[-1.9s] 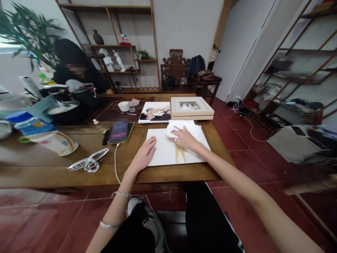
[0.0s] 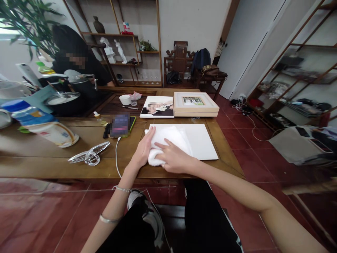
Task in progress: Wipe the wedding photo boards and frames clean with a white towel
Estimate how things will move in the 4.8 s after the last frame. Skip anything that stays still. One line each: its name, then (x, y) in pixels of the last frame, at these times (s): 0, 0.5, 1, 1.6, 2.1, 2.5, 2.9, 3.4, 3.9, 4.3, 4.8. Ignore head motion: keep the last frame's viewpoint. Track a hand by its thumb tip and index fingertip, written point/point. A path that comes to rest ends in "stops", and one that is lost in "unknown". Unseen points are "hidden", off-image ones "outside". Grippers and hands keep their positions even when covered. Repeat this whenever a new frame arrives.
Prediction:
white towel: (167, 145) (181, 129) (166, 126) (198, 133) (202, 138) (202, 133) (211, 152) (209, 149) (208, 146) (198, 129) (201, 142)
left hand: (151, 139)/(156, 128) (159, 143)/(162, 136) stops
right hand: (163, 162)/(157, 162) (176, 138)/(172, 138) (154, 132)/(154, 128) (201, 147)/(191, 145) (201, 148)/(196, 144) (198, 138)/(195, 136) (207, 161)/(206, 161) unknown

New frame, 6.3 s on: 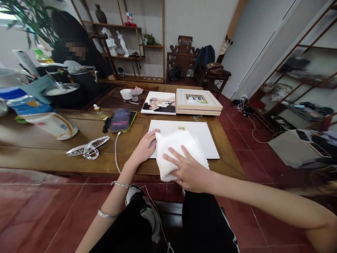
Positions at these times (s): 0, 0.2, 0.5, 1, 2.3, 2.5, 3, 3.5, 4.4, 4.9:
white towel: (178, 154) (178, 144) (179, 124) (178, 146) (201, 131) (207, 148) (200, 126) (212, 155) (213, 157) (193, 128)
left hand: (158, 140)/(164, 134) (159, 140)/(163, 133) (157, 136)/(160, 127) (158, 137)/(160, 128) (160, 140)/(164, 135) stops
right hand: (175, 177)/(168, 172) (174, 160)/(166, 155) (168, 135)/(163, 133) (172, 165)/(167, 161) (200, 144)/(194, 144) (206, 163)/(201, 164) (195, 135)/(190, 135) (223, 173)/(217, 179) (222, 176)/(216, 179) (186, 138)/(182, 139)

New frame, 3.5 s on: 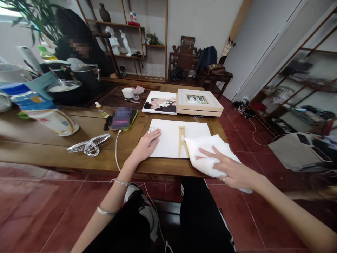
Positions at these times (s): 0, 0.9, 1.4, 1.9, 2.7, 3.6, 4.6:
white towel: (212, 155) (213, 158) (193, 129) (189, 147) (185, 150) (186, 143) (186, 133)
right hand: (222, 174)/(216, 180) (220, 177)/(215, 180) (186, 138)/(182, 139) (190, 160)/(183, 161) (186, 167)/(179, 167) (185, 156)/(180, 157) (177, 139)/(175, 140)

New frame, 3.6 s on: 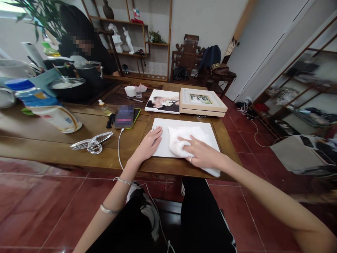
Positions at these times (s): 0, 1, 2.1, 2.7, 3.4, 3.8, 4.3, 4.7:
white towel: (190, 143) (189, 133) (209, 134) (205, 127) (206, 129) (206, 131) (232, 115) (207, 132)
right hand: (188, 156)/(183, 157) (181, 138)/(179, 140) (206, 142)/(205, 143) (201, 128)/(199, 128) unknown

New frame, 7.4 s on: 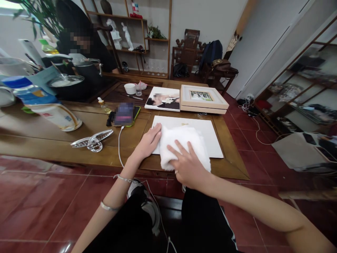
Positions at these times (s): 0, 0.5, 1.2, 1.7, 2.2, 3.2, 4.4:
white towel: (183, 148) (172, 118) (214, 141) (206, 125) (215, 153) (215, 154) (201, 126)
left hand: (162, 133)/(164, 125) (162, 135)/(168, 133) (163, 136)/(166, 131) stops
right hand: (176, 167)/(168, 162) (163, 125)/(158, 124) (219, 161)/(209, 161) (206, 138)/(196, 133) (223, 174)/(211, 175) (227, 174)/(212, 174) (197, 136)/(187, 130)

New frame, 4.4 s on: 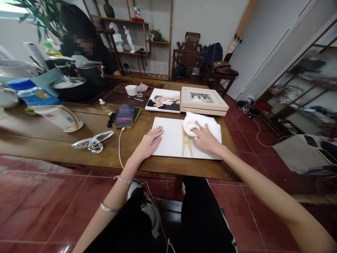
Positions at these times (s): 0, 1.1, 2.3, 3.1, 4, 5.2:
white towel: (201, 127) (188, 125) (184, 151) (178, 149) (181, 119) (208, 132)
left hand: (163, 137)/(166, 132) (163, 137)/(166, 132) (161, 137)/(164, 131) (158, 131)/(160, 124) (162, 137)/(165, 130) (162, 137)/(165, 130)
right hand: (197, 137)/(187, 132) (183, 137)/(174, 132) (185, 173)/(173, 170) (173, 168)/(164, 165) (182, 125)/(176, 124) (211, 145)/(201, 144)

